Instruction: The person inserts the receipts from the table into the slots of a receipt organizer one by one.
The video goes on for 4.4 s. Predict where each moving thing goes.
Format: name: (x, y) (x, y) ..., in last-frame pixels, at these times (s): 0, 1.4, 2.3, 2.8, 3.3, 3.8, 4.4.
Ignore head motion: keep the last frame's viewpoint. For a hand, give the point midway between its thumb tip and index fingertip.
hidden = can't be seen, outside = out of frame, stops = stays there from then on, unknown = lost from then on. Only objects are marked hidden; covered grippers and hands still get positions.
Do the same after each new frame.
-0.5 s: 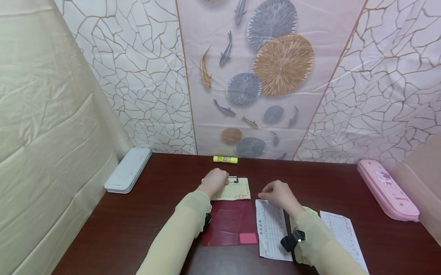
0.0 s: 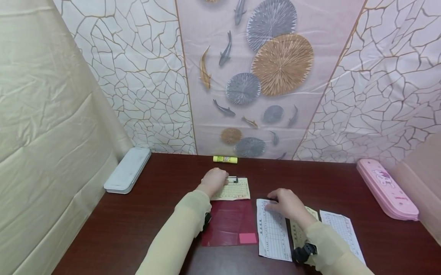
white receipt: (274, 230) (270, 228) (266, 221) (257, 212) (247, 203) (240, 201) (230, 198)
right hand: (270, 201) (272, 204) (282, 199) (279, 196) (271, 194) (264, 193) (254, 193)

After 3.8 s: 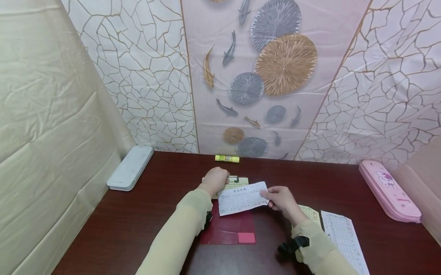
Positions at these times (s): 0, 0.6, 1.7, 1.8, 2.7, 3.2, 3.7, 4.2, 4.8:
white receipt: (243, 199) (233, 197) (229, 194) (229, 194) (228, 196) (229, 194) (229, 192) stops
right hand: (265, 193) (256, 192) (249, 192) (248, 192) (247, 191) stops

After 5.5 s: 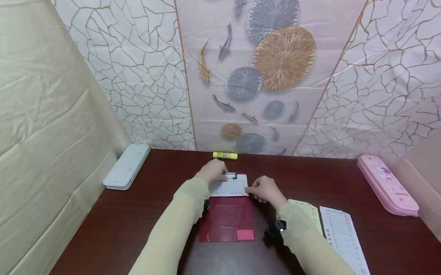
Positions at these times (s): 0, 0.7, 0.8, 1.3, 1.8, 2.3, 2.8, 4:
yellow receipt: (310, 216) (310, 216) (310, 216) (310, 216) (312, 233) (309, 232) (303, 232) (279, 204)
right hand: (252, 192) (285, 197) (291, 200) (307, 209) (305, 209) (302, 204) (302, 207) (300, 198)

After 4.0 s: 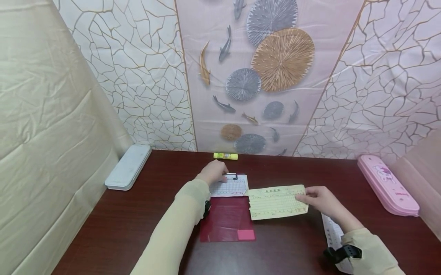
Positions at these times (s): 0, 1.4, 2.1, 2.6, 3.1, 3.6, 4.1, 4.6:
yellow receipt: (277, 202) (234, 194) (228, 193) (225, 194) (225, 194) (224, 193) stops
right hand: (300, 198) (258, 192) (251, 190) (246, 190) (240, 187) stops

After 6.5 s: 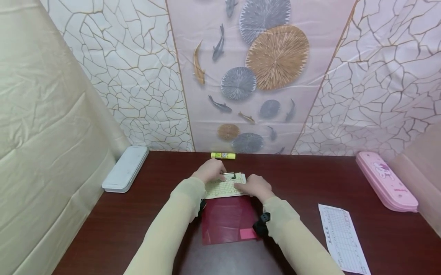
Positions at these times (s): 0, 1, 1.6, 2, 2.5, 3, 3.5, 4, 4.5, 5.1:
white receipt: (342, 239) (342, 239) (342, 239) (341, 240) (337, 239) (318, 231) (307, 222) (297, 213) (289, 208) (269, 204)
right hand: (244, 189) (292, 198) (329, 209) (336, 209) (334, 212) (332, 213) (332, 211) (322, 206) (314, 202) (293, 199)

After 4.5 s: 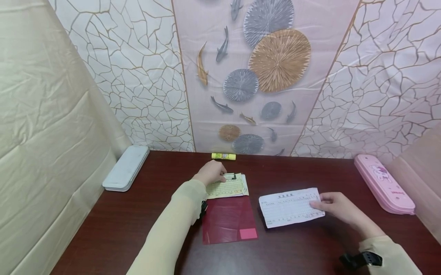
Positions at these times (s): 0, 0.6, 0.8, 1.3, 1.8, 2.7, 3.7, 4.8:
white receipt: (291, 207) (272, 203) (262, 202) (247, 197) (234, 194) (226, 191) stops
right hand: (313, 203) (293, 200) (283, 199) (268, 194) (256, 191) (247, 190) (237, 188) (237, 184)

